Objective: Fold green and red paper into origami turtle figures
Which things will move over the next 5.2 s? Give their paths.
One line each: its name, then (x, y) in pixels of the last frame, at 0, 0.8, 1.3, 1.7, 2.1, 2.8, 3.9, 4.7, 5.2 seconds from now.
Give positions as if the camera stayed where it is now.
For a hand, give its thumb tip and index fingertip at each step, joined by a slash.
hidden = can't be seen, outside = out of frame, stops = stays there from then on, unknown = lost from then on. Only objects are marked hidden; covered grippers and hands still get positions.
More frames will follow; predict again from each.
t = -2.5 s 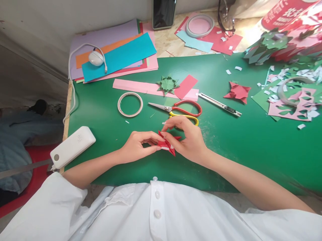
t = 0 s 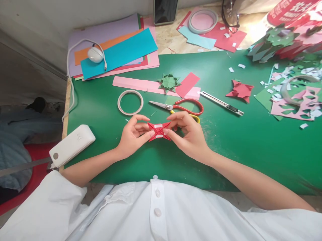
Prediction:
red origami piece with tape strips: (159, 131) (155, 126) (158, 128) (161, 131) (160, 131) (160, 137) (168, 144) (165, 137) (164, 138)
left hand: (157, 131)/(149, 122) (153, 125)/(142, 122) (155, 127)/(146, 124) (157, 130)/(147, 127) (157, 130)/(150, 127) (160, 131)/(153, 129) (169, 141)/(163, 141) (169, 133)/(157, 131) (166, 135)/(158, 133)
right hand: (164, 129)/(168, 121) (169, 8)/(179, 4) (163, 10)/(172, 6) (164, 9)/(172, 7) outside (170, 137)/(175, 130) (174, 138)/(175, 144) (172, 137)/(166, 134) (170, 137)/(167, 135)

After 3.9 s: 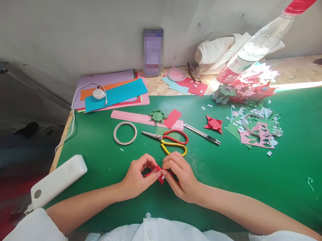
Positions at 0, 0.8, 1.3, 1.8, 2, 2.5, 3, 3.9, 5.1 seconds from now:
red origami piece with tape strips: (159, 174) (156, 167) (155, 168) (156, 169) (155, 167) (156, 173) (157, 170) stops
left hand: (161, 171)/(155, 171) (159, 163)/(149, 161) (157, 165)/(150, 162) (158, 166)/(150, 164) (157, 165)/(149, 162) (161, 173)/(152, 164) (160, 170)/(152, 163) (159, 170)/(152, 166) (159, 172)/(152, 166)
right hand: (164, 168)/(165, 174) (163, 166)/(156, 164) (161, 167)/(158, 165) (161, 166)/(161, 167) (162, 164)/(162, 167) (160, 164)/(164, 172) (162, 166)/(160, 167) (162, 167)/(161, 172) (160, 167)/(161, 172)

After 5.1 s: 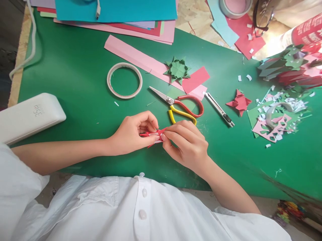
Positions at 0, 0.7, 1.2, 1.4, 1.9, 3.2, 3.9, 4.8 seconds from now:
left hand: (161, 139)/(155, 131) (160, 138)/(154, 131) (159, 135)/(153, 130) (160, 135)/(153, 130) (161, 133)/(152, 129) (159, 139)/(155, 124) (162, 138)/(156, 129) (159, 136)/(156, 126)
right hand: (162, 134)/(164, 140) (162, 134)/(164, 140) (164, 132)/(164, 134) (164, 132)/(164, 134) (166, 131)/(166, 134) (244, 98)/(260, 107) (164, 134)/(167, 137) (164, 134)/(164, 135)

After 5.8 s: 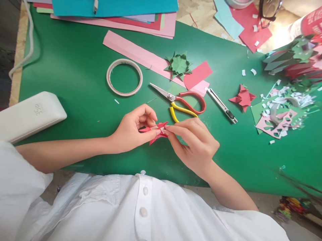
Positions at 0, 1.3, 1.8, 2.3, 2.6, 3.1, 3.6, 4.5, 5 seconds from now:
left hand: (160, 133)/(153, 122) (159, 134)/(154, 126) (160, 131)/(157, 126) (160, 132)/(161, 131) (162, 137)/(160, 125) (162, 137)/(160, 126) (161, 133)/(156, 125) stops
right hand: (167, 131)/(167, 132) (169, 130)/(167, 135) (291, 97)/(302, 101) unknown

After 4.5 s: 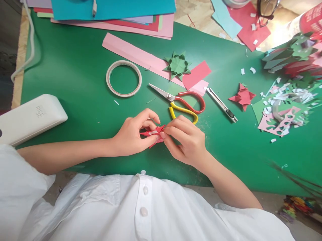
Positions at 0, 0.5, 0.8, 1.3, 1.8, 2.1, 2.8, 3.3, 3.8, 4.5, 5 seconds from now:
red origami piece with tape strips: (157, 135) (156, 133) (155, 133) (156, 134) (157, 133) (156, 128) (158, 127) (159, 135) (159, 135) (156, 132) (156, 131)
left hand: (157, 136)/(156, 125) (159, 135)/(156, 124) (159, 135)/(156, 125) (157, 133)/(156, 125) (160, 132)/(154, 125) (158, 127)/(151, 120) (158, 125)/(164, 115) (157, 132)/(160, 121) (160, 134)/(159, 125) (160, 130)/(155, 121) (158, 132)/(156, 121)
right hand: (162, 132)/(164, 138) (164, 132)/(163, 134) (162, 131)/(163, 135) (165, 131)/(164, 138) (169, 130)/(164, 132) (197, 108)/(192, 116) (277, 102)/(284, 96) (209, 106)/(208, 111) (170, 129)/(173, 136) (164, 125)/(165, 128) (162, 128)/(163, 130)

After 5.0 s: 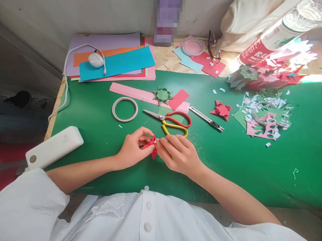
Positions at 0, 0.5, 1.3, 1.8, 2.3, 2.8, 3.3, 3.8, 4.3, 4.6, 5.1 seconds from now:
red origami piece with tape strips: (153, 147) (153, 148) (154, 148) (156, 147) (156, 147) (154, 147) (149, 138) (144, 140) (150, 155) (151, 153) (148, 169)
red origami piece with four points: (222, 110) (222, 110) (222, 110) (222, 110) (222, 110) (222, 110) (211, 112) (154, 144) (153, 141) stops
left hand: (155, 147)/(152, 138) (156, 147)/(153, 140) (156, 147)/(153, 140) (154, 146)/(152, 139) (156, 146)/(151, 138) (156, 145)/(151, 139) (149, 135)/(140, 128) (146, 137)/(142, 137) (145, 162)/(139, 161) (146, 162)/(140, 158) (136, 165)/(136, 156)
right hand: (157, 143)/(159, 145) (158, 143)/(160, 146) (159, 143)/(160, 146) (198, 112)/(195, 114) (259, 108)/(261, 103) (219, 114)/(223, 104) (204, 119)/(212, 108) (151, 150)/(153, 138) (165, 153)/(167, 162) (162, 154)/(168, 163) (162, 164)/(162, 169)

